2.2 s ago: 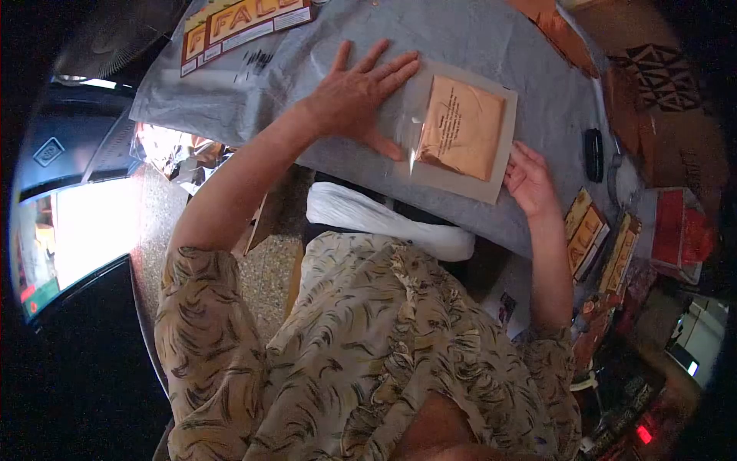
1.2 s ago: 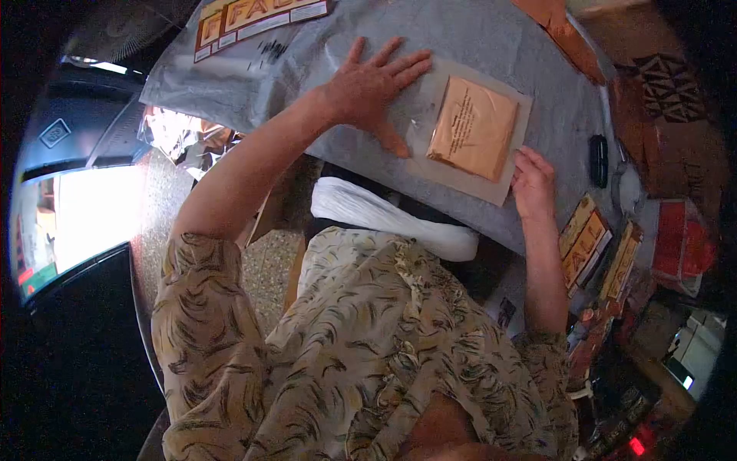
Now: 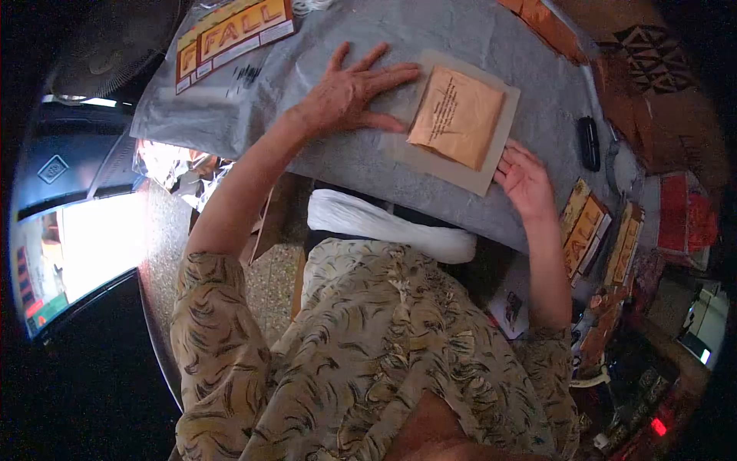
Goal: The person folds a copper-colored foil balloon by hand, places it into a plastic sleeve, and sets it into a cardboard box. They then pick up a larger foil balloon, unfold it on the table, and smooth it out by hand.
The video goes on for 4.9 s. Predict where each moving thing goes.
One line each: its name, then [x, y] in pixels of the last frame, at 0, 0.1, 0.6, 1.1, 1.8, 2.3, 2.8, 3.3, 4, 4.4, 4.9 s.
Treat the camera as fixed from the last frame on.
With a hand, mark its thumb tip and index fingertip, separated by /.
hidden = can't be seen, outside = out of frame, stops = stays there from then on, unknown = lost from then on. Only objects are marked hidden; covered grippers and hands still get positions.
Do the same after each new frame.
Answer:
left hand: [396, 132]/[415, 73] [394, 132]/[414, 70] [389, 135]/[413, 64] [389, 136]/[412, 65] [408, 92]/[415, 84] [411, 80]/[412, 51] [397, 141]/[420, 62] [390, 145]/[419, 60] unknown
right hand: [515, 150]/[497, 137] [512, 151]/[497, 138] [507, 152]/[496, 140] [502, 148]/[491, 137] [507, 153]/[498, 139] [504, 150]/[496, 138] [505, 144]/[496, 133] [499, 142]/[491, 133] [497, 136]/[491, 129] [498, 132]/[491, 127] [492, 128]/[484, 126]

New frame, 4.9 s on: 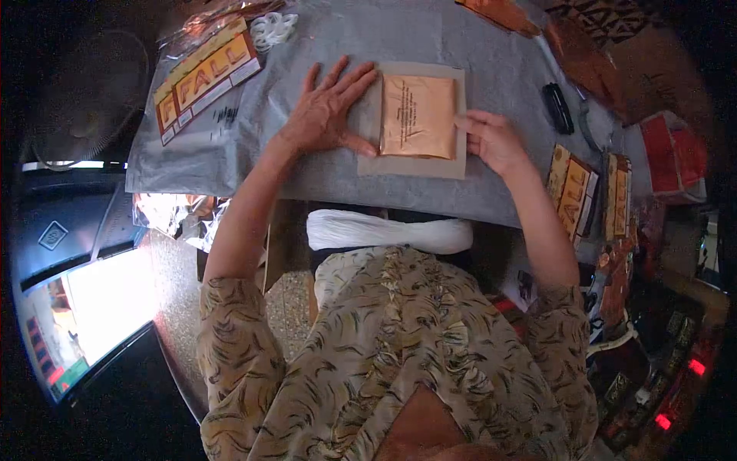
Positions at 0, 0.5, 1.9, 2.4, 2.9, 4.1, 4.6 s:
folded copper foil balloon in clear plastic sleeve: [416, 118] [411, 117] [427, 133] [422, 148] [440, 175] [430, 171] [430, 139]
left hand: [369, 157]/[373, 70] [367, 158]/[372, 70] [360, 85]/[376, 92] [375, 97]/[390, 97] [413, 100]/[437, 111] [420, 95]/[425, 93] [390, 63]/[375, 41]
right hand: [459, 117]/[452, 117] [449, 120]/[448, 121] [489, 103]/[482, 94] [485, 114]/[479, 110] [516, 124]/[519, 114] [590, 242]/[583, 237] [544, 268]/[545, 266]

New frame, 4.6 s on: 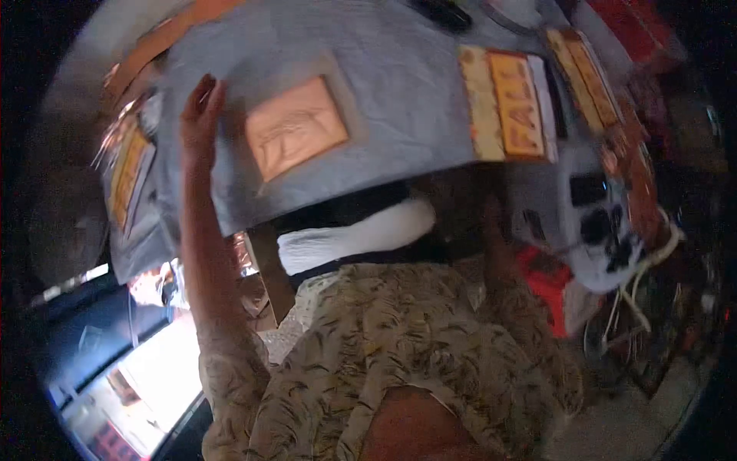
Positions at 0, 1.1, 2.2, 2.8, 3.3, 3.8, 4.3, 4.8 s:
folded copper foil balloon in clear plastic sleeve: [296, 127] [296, 127] [301, 127] [299, 126] [300, 128] [289, 135] [304, 125] [283, 155]
left hand: [219, 88]/[209, 76] [227, 144]/[222, 113] [236, 100]/[227, 78] [228, 110]/[234, 99] [231, 130]/[237, 110] [227, 135]/[233, 104] [282, 79]/[270, 77] [209, 151]/[213, 140]
right hand: [542, 198]/[544, 195] [382, 188]/[363, 160] [321, 58]/[307, 26] [326, 60]/[316, 56] [326, 67]/[311, 56] [271, 118]/[275, 75] [309, 91]/[317, 51] [301, 58]/[307, 51]

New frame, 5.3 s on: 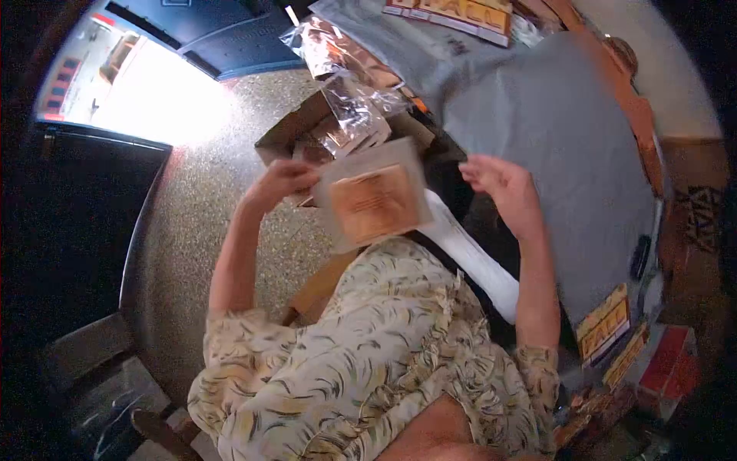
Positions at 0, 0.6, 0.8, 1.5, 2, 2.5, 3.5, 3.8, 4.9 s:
folded copper foil balloon in clear plastic sleeve: [374, 202] [304, 152] [311, 158] [300, 157] [337, 157] hidden hidden hidden hidden
left hand: [316, 175]/[319, 179] [323, 150]/[326, 152] [319, 174]/[320, 171] [309, 174]/[305, 169] [327, 169]/[323, 165] [285, 117]/[282, 110] [655, 226]/[654, 226] [659, 229]/[659, 231] [678, 243]/[688, 248]
right hand: [480, 164]/[468, 157] [502, 204]/[498, 194] [495, 216]/[494, 208] [486, 212]/[484, 205] [482, 225]/[481, 215] [572, 265]/[569, 252] [653, 310]/[658, 303] [667, 283]/[672, 273] [708, 251]/[709, 249]

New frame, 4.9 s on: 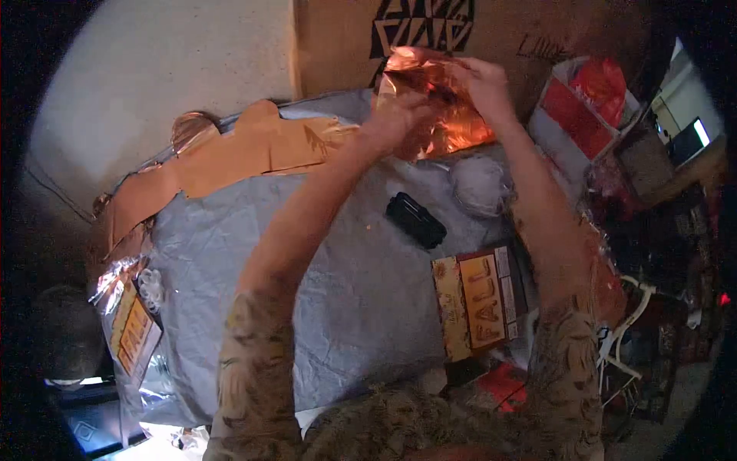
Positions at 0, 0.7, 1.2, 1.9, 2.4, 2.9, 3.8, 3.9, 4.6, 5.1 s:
copper foil letter A balloon: [435, 101] [485, 41] [252, 216] [249, 336] [248, 330] [245, 335] [225, 403] [225, 403] [260, 332] [253, 316]
left hand: [424, 126]/[437, 106] [429, 107]/[425, 82] [201, 171]/[229, 152] [174, 337]/[154, 321] unknown

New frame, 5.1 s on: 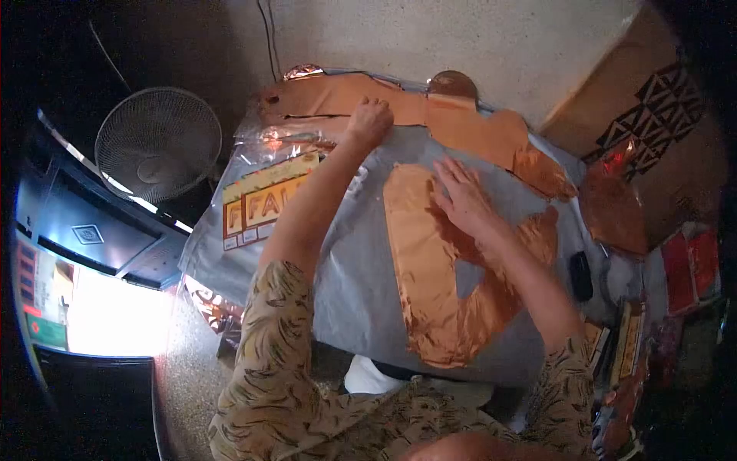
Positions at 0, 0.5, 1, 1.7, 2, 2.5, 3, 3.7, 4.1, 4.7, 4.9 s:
long copper foil letter balloon: [346, 97] [325, 95] [330, 92] [333, 89] [328, 90] [331, 89] [337, 89] [336, 88] [336, 88] [332, 82] [334, 76]
left hand: [384, 121]/[383, 119] [358, 113]/[353, 107] [373, 115]/[359, 109] [359, 117]/[359, 110] [359, 130]/[361, 121] [349, 146]/[362, 126] [355, 116]/[360, 104] [362, 120]/[361, 109] [355, 127]/[356, 121] [369, 116]/[374, 102] [353, 102]/[345, 92]
right hand: [437, 195]/[438, 162] [435, 153]/[444, 132] [392, 124]/[392, 91] [371, 117]/[375, 113] [376, 101]/[380, 102] [375, 99]/[382, 106] [376, 105]/[374, 102] [377, 107]/[372, 102] [377, 108]/[373, 102] [381, 88]/[381, 83] [387, 75]/[384, 68]

